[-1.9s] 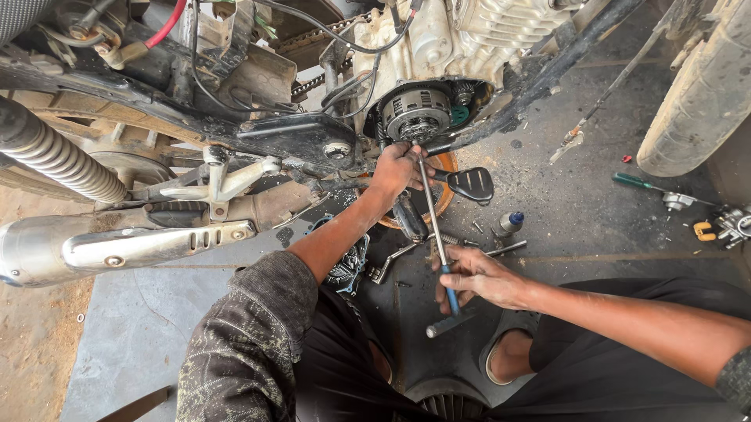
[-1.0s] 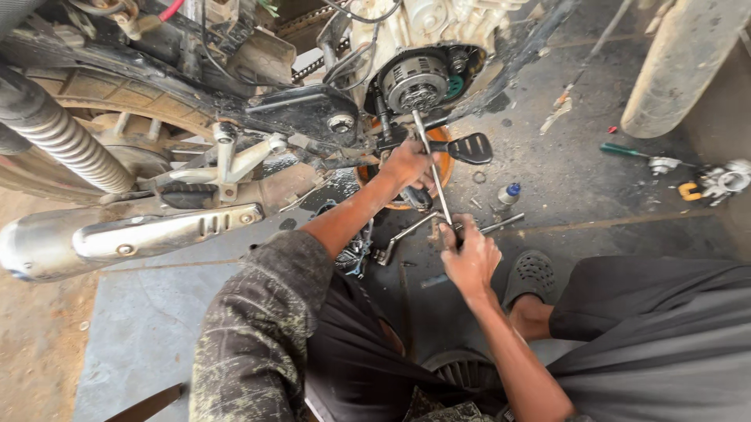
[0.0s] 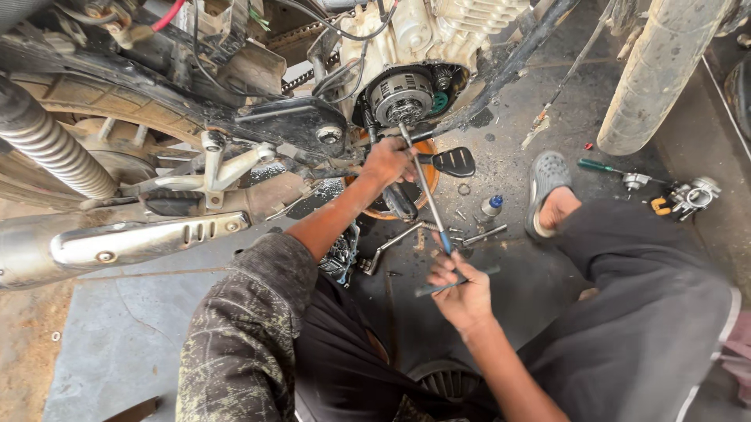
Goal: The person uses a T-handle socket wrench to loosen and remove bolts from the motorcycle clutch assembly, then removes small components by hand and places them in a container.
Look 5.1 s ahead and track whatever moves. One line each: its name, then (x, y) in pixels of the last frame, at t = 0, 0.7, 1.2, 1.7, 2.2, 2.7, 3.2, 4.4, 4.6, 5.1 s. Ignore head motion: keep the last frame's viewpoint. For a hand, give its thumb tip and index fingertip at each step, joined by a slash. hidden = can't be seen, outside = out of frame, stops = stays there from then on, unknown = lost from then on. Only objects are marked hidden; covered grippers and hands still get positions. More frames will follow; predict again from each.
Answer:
T-handle socket wrench with blue grip: (429, 200) (417, 203) (432, 196) (430, 199) (410, 206) (443, 193) (439, 200) (428, 191) (428, 192) (443, 190)
left hand: (415, 149)/(417, 155) (409, 143)/(404, 142) (414, 142)/(411, 138) (415, 149)/(404, 136) (406, 154)/(404, 142) (424, 140)/(422, 138) (434, 141)/(435, 149) (430, 131)/(429, 140) (429, 136)/(427, 144) (431, 127)/(425, 141)
right hand: (460, 254)/(432, 235) (430, 261)/(415, 242) (453, 251)/(434, 241) (453, 252)/(446, 242) (400, 266)/(416, 240) (479, 247)/(455, 241) (438, 262)/(434, 246) (421, 266)/(426, 244) (422, 258)/(427, 238) (441, 271)/(430, 249)

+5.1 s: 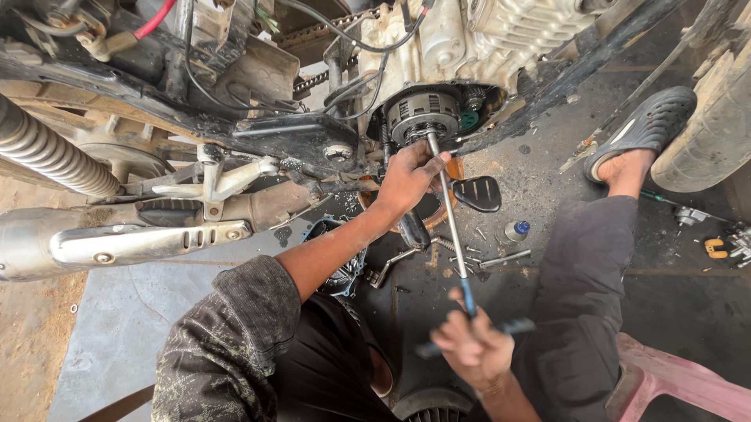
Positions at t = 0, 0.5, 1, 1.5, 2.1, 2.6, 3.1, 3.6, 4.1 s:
T-handle socket wrench with blue grip: (454, 232) (429, 232) (432, 234) (425, 239) (421, 238) (437, 240) (433, 237) (428, 234) (440, 236)
left hand: (447, 155)/(440, 169) (432, 159)/(429, 168) (428, 150)/(423, 166) (426, 170)/(425, 173) (426, 161)/(422, 169) (435, 162)/(431, 169) stops
right hand: (440, 329)/(432, 295) (418, 327)/(419, 286) (459, 320)/(426, 298) (408, 319)/(417, 287) (412, 328)/(412, 298) (444, 330)/(421, 293) (455, 303)/(427, 287) (420, 313)/(433, 285) (465, 316)/(440, 296)

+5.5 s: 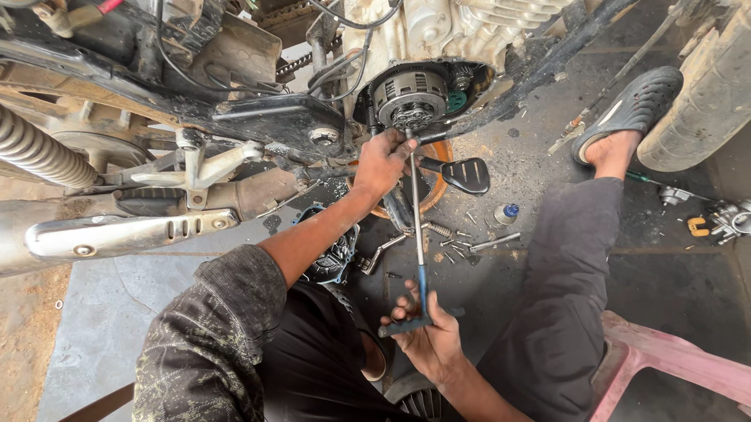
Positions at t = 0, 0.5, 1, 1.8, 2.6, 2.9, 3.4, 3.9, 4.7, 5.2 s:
right hand: (436, 289)/(409, 282) (403, 292)/(422, 265) (436, 288)/(407, 273) (430, 314)/(407, 270) (404, 296)/(404, 271) (446, 285)/(416, 279) (414, 288)/(413, 262) (413, 291)/(422, 264) (410, 288)/(415, 265) (445, 298)/(418, 278)

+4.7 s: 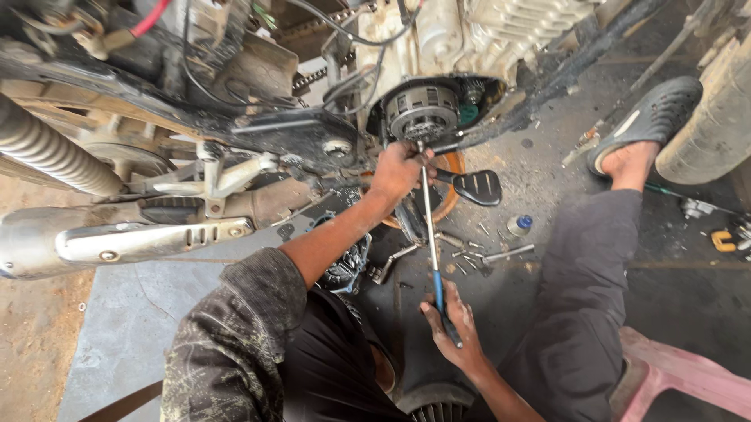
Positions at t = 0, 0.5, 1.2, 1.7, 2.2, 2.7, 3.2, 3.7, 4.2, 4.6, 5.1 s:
T-handle socket wrench with blue grip: (431, 229) (439, 232) (431, 227) (430, 227) (433, 231) (429, 231) (440, 233) (434, 227) (451, 231) (461, 233) (454, 233)
left hand: (432, 153)/(431, 160) (434, 153)/(432, 160) (432, 155)/(431, 162) (431, 152)/(430, 159) (434, 155)/(433, 162) (434, 151)/(433, 162) (435, 157)/(437, 164) (435, 168)/(440, 174) (449, 160)/(451, 170) stops
right hand: (422, 298)/(427, 275) (458, 309)/(430, 288) (426, 302)/(432, 274) (425, 301)/(420, 283) (447, 306)/(428, 296) (420, 327)/(417, 298) (463, 300)/(440, 292) (423, 307)/(426, 278) (458, 307)/(435, 297) (492, 300)/(464, 297) (480, 306)/(455, 301)

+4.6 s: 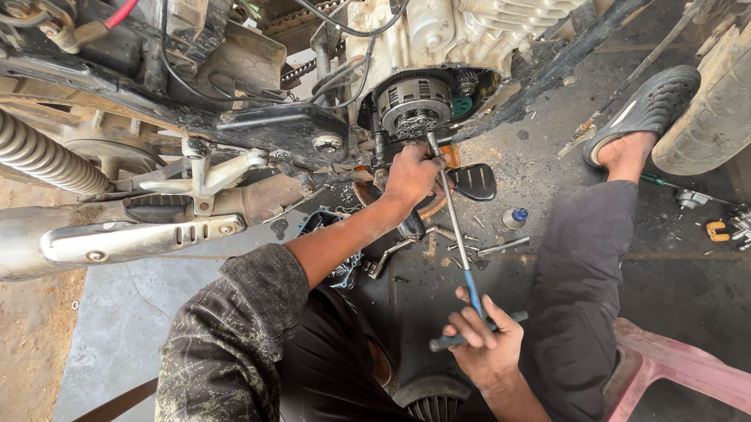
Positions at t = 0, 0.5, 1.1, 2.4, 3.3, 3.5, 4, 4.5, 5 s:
T-handle socket wrench with blue grip: (456, 229) (449, 229) (441, 226) (441, 224) (429, 221) (426, 223) (425, 223) (419, 224) (426, 228)
left hand: (446, 156)/(445, 165) (444, 155)/(441, 166) (446, 156)/(443, 157) (447, 151)/(443, 157) (426, 143)/(421, 153) (423, 141)/(420, 153) (419, 135)/(416, 150) (418, 150)/(418, 152) (416, 148)/(410, 151)
right hand: (488, 296)/(459, 293) (476, 303)/(450, 298) (427, 312)/(425, 281) (423, 310)/(429, 278) (422, 314)/(424, 285) (424, 322)/(418, 280) (466, 315)/(426, 287) (404, 316)/(412, 274) (451, 319)/(421, 290)

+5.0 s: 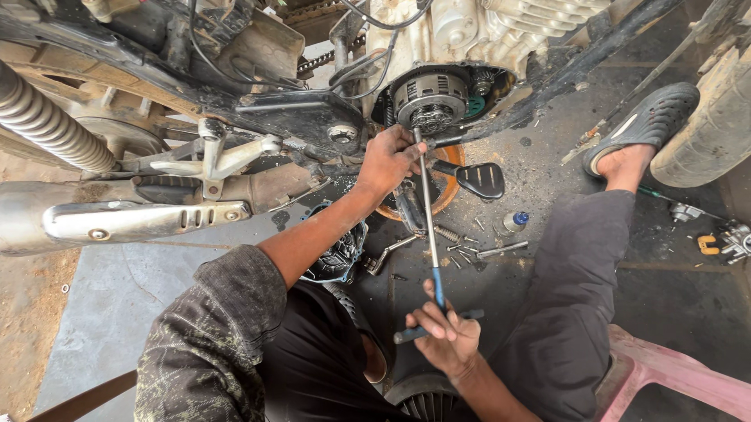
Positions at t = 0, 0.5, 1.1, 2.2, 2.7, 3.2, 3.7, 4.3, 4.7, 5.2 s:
T-handle socket wrench with blue grip: (429, 224) (415, 220) (435, 224) (430, 225) (444, 225) (445, 220) (420, 232) (390, 242) (392, 240) (422, 234)
left hand: (425, 145)/(418, 148) (423, 140)/(420, 148) (438, 150)/(427, 158) (429, 164)/(426, 160) (448, 157)/(441, 162) (443, 157)/(439, 161) (415, 162)/(411, 166) (360, 156)/(358, 147) (362, 153)/(361, 148) (417, 158)/(421, 155)
right hand: (450, 314)/(422, 284) (396, 310)/(396, 281) (440, 317)/(418, 286) (424, 301)/(443, 264) (435, 318)/(424, 279) (440, 316)/(429, 281) (413, 325)/(411, 289) (399, 331)/(392, 298) (401, 327)/(396, 295) (415, 326)/(409, 292)

